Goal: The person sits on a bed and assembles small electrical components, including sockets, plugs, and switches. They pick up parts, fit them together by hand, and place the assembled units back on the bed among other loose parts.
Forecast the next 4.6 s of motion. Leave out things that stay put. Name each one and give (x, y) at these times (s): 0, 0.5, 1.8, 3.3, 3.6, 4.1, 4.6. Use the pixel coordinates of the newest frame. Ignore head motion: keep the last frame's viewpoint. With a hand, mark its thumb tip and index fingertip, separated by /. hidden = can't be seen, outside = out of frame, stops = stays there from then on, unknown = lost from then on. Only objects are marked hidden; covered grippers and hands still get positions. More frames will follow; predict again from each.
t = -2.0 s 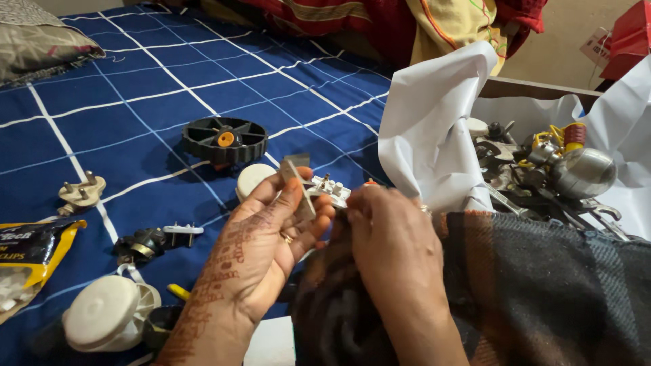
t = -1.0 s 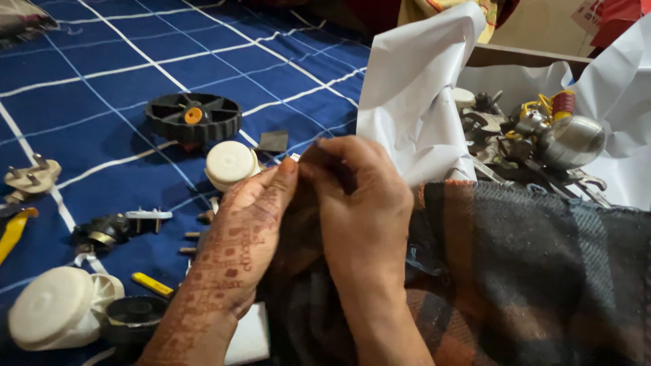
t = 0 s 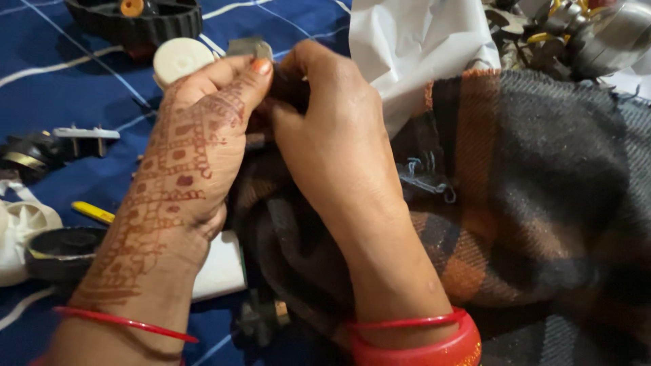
T-shaped slotted metal bracket: (261, 53) (242, 38) (216, 37) (222, 47) (222, 52) (220, 57) (234, 58)
dark plaid cloth: (478, 213) (452, 211) (444, 202) (450, 205) (447, 204) (460, 203) (467, 197)
left hand: (266, 58)/(292, 65) (249, 45)/(266, 48) (174, 16)/(234, 25) (194, 41)/(233, 57) (200, 40)/(241, 53) (219, 49)/(244, 54) (203, 50)/(236, 51)
right hand: (268, 95)/(287, 70) (267, 97)/(273, 74) (275, 68)/(287, 43) (236, 60)/(260, 40) (234, 82)/(253, 50) (246, 59)/(274, 50) (242, 80)/(251, 56)

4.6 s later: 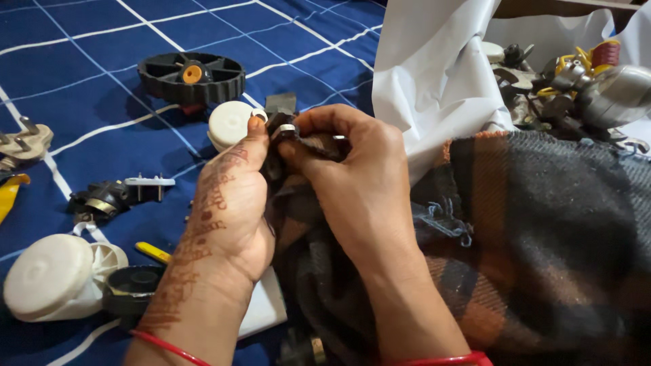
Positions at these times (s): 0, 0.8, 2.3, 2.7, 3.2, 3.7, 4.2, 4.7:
T-shaped slotted metal bracket: (277, 125) hidden hidden hidden (288, 119) (299, 131) (297, 136) (275, 116)
dark plaid cloth: (483, 249) (464, 248) (463, 253) (465, 254) (467, 256) (457, 256) (453, 265) (457, 262)
left hand: (254, 121)/(278, 119) (258, 95)/(291, 99) (261, 99)/(285, 107) (253, 99)/(288, 104) (242, 105)/(271, 116) (270, 115)/(293, 131) (265, 120)/(289, 134) (249, 113)/(271, 122)
right hand: (286, 146)/(294, 127) (306, 153)/(282, 109) (315, 155)/(292, 116) (310, 155)/(287, 118) (314, 135)/(311, 113) (319, 120)/(318, 101) (317, 128)/(314, 107) (313, 136)/(307, 118)

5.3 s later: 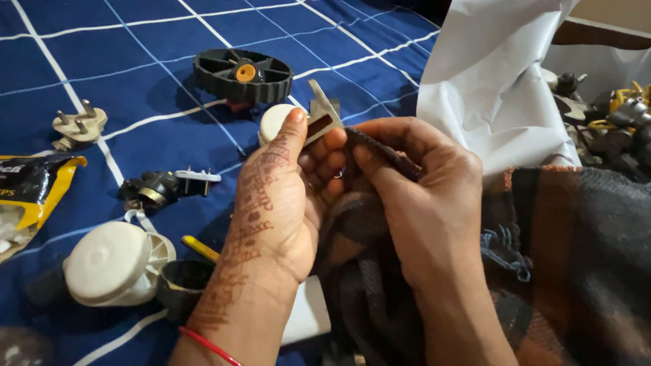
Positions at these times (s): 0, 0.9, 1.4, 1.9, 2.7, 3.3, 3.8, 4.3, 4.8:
T-shaped slotted metal bracket: (322, 115) (330, 104) (349, 104) (395, 95) (615, 102) hidden hidden hidden hidden
dark plaid cloth: (509, 269) (514, 258) (516, 257) (558, 270) outside (595, 287) (583, 287) (560, 291) (537, 307)
left hand: (293, 112)/(318, 121) (311, 105)/(343, 118) (331, 110)/(353, 119) (391, 116)/(400, 127) (474, 209)/(462, 180) (475, 229)/(493, 213) (366, 176)/(364, 159) (363, 188)/(338, 163) (362, 252)/(337, 203)
right hand: (361, 149)/(355, 134) (370, 140)/(380, 124) (367, 146)/(368, 125) (408, 96)/(371, 119) (589, 115)/(564, 97) (450, 140)/(426, 125) (371, 177)/(376, 159) (367, 219)/(377, 203) (363, 191)/(359, 180)

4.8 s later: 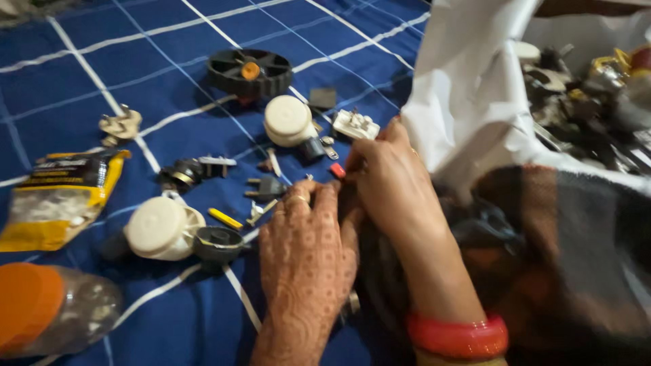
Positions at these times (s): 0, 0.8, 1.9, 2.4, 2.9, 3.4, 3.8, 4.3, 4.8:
dark plaid cloth: (498, 259) (548, 314) (529, 285) (520, 279) (501, 258) (487, 263) (490, 282) (476, 281) (469, 279)
small round metal fitting: hidden hidden (340, 191) (353, 192) (352, 168) hidden hidden hidden hidden
left hand: (354, 221)/(332, 181) (374, 248)/(345, 185) (342, 207)/(334, 172) (344, 210)/(346, 167) (353, 183)/(335, 167) (358, 175)/(351, 147) (359, 172)/(359, 155) (355, 177)/(350, 168) (365, 171)/(355, 173)
right hand: (355, 171)/(351, 162) (384, 223)/(418, 197) (370, 194)/(384, 168) (391, 194)/(400, 153) (385, 172)/(391, 152) (384, 162)/(380, 155) (376, 162)/(379, 157) (364, 158)/(369, 156) (365, 159)/(370, 157)

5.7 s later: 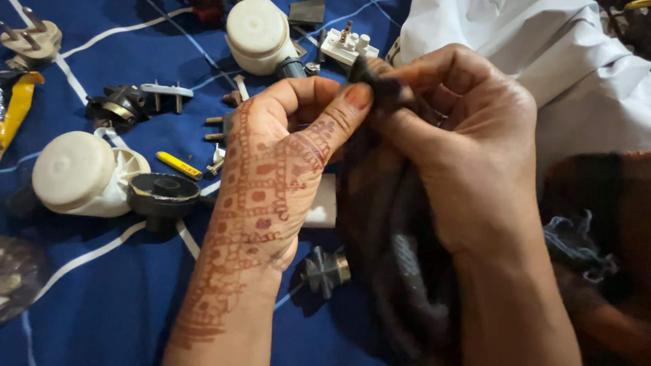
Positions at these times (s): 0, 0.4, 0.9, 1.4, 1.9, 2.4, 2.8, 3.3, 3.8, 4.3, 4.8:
dark plaid cloth: (529, 259) (523, 259) (521, 260) (528, 263) (524, 262) (528, 266) (523, 263) (523, 269) (524, 268) (528, 269) (522, 272)
left hand: (361, 91)/(354, 100) (347, 87)/(348, 82) (346, 85)/(359, 59) (353, 87)/(342, 65) (364, 95)/(363, 67) (352, 90)/(352, 69) (350, 81)/(345, 58) (357, 85)/(351, 62) (353, 88)/(349, 70) (360, 86)/(363, 71) (345, 82)/(350, 74)
right hand: (374, 104)/(390, 88) (384, 86)/(395, 64) (379, 94)/(374, 68) (387, 104)/(363, 70) (395, 96)/(370, 55) (394, 96)/(365, 57) (393, 104)/(372, 69) (390, 96)/(374, 55) (376, 94)/(368, 60) (375, 84)/(368, 50) (380, 97)/(371, 62)

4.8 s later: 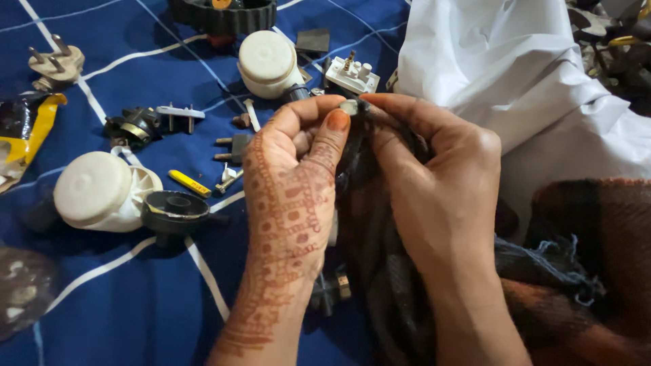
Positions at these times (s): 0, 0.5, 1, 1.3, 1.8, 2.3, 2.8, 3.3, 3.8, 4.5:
dark plaid cloth: (503, 280) (524, 267) (531, 270) (523, 270) (520, 270) (529, 264) (641, 277) outside (579, 286) (540, 280)
small round metal fitting: (349, 107) (357, 105) (361, 105) (366, 104) (354, 102) hidden hidden hidden hidden hidden
left hand: (346, 111)/(351, 104) (350, 111)/(357, 97) (353, 113)/(357, 109) (361, 116)/(356, 103) (346, 110)/(357, 92) (364, 106)/(375, 82) (416, 125)/(406, 91) (431, 150)/(415, 117) (350, 167)/(331, 110) (309, 168)/(293, 114)
right hand: (376, 125)/(368, 95) (385, 123)/(378, 98) (388, 120)/(382, 86) (392, 126)/(388, 96) (390, 138)/(387, 92) (381, 115)/(388, 68) (585, 55)/(609, 9) (600, 66)/outside (372, 156)/(402, 113) (380, 152)/(398, 123)

